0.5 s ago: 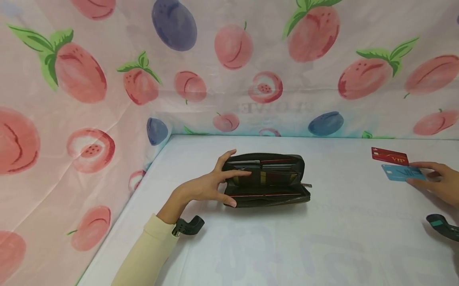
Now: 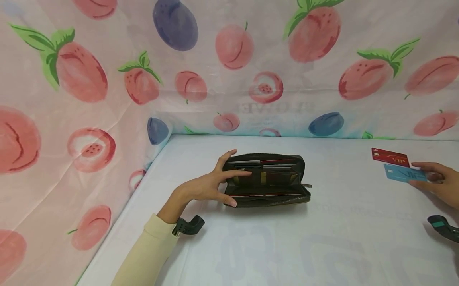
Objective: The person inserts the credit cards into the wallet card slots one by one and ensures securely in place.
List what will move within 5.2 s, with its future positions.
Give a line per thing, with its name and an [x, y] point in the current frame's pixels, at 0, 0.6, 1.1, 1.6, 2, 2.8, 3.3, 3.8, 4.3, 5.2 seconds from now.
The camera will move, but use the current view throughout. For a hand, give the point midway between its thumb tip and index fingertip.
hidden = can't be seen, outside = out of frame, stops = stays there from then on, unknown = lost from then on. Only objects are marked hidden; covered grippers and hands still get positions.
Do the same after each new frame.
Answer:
blue VIP card: hidden [410, 172] [407, 172] [398, 155] [385, 147] [335, 140] [303, 156] [282, 178] [277, 190] [267, 202]

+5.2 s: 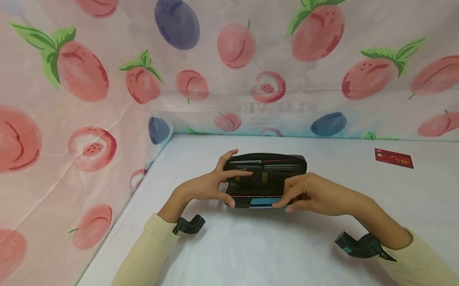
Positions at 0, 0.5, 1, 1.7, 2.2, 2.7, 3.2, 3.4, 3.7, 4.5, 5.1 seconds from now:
blue VIP card: [269, 203] [259, 203] [251, 204] [247, 204] [248, 203] [248, 203] [247, 201] stops
right hand: [281, 210] [271, 213] [261, 213] [255, 212] [260, 209] [258, 205] [260, 200] [260, 200] stops

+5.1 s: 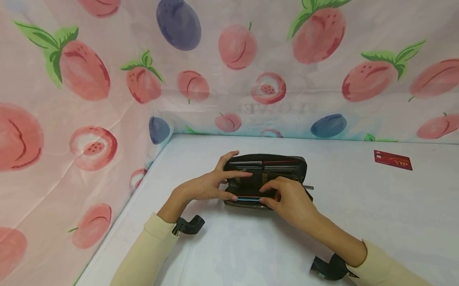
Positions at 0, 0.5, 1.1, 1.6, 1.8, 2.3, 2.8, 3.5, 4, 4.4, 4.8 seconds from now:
right hand: [261, 197] [262, 195] [297, 158] [370, 130] [389, 133] [404, 153] [401, 161] stops

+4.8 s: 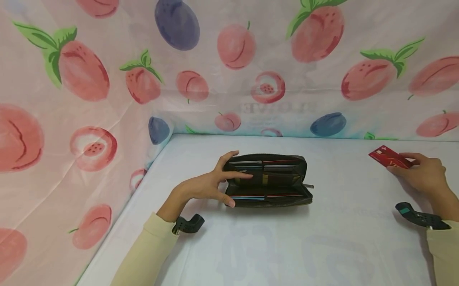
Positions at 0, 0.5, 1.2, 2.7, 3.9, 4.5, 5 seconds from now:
red VIP card: [389, 158] [387, 158] [376, 143] [305, 160] [280, 199] [276, 206] [277, 205]
right hand: [400, 160] [402, 156] [386, 140] [318, 156] [292, 201] [295, 210] [289, 210]

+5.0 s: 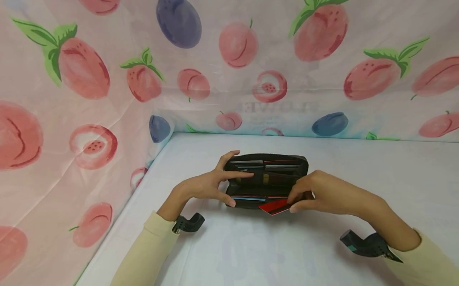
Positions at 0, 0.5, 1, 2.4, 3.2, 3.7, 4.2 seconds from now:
right hand: [290, 211] [288, 215] [290, 214] [277, 211] [301, 208] [297, 208] [296, 208]

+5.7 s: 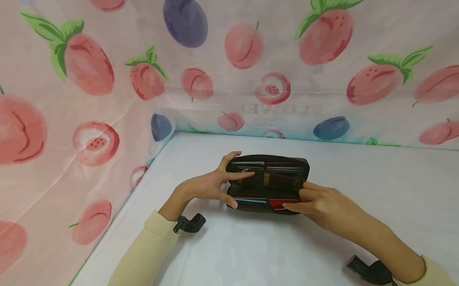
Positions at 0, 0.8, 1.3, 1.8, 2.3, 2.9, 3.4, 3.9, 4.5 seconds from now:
red VIP card: [285, 205] [284, 203] [284, 201] [284, 200] [284, 200] [284, 200] [285, 196] hidden hidden
dark olive zip wallet: [268, 184] [268, 183] [269, 183] [268, 182] [269, 183] [269, 182] [269, 181] [269, 175] [271, 174]
left hand: [247, 188] [247, 189] [247, 190] [247, 190] [247, 190] [245, 191] [244, 192] [243, 172] [243, 161]
right hand: [294, 210] [287, 208] [285, 201] [294, 197] [296, 196] [303, 183] [302, 182] [301, 174] [303, 166]

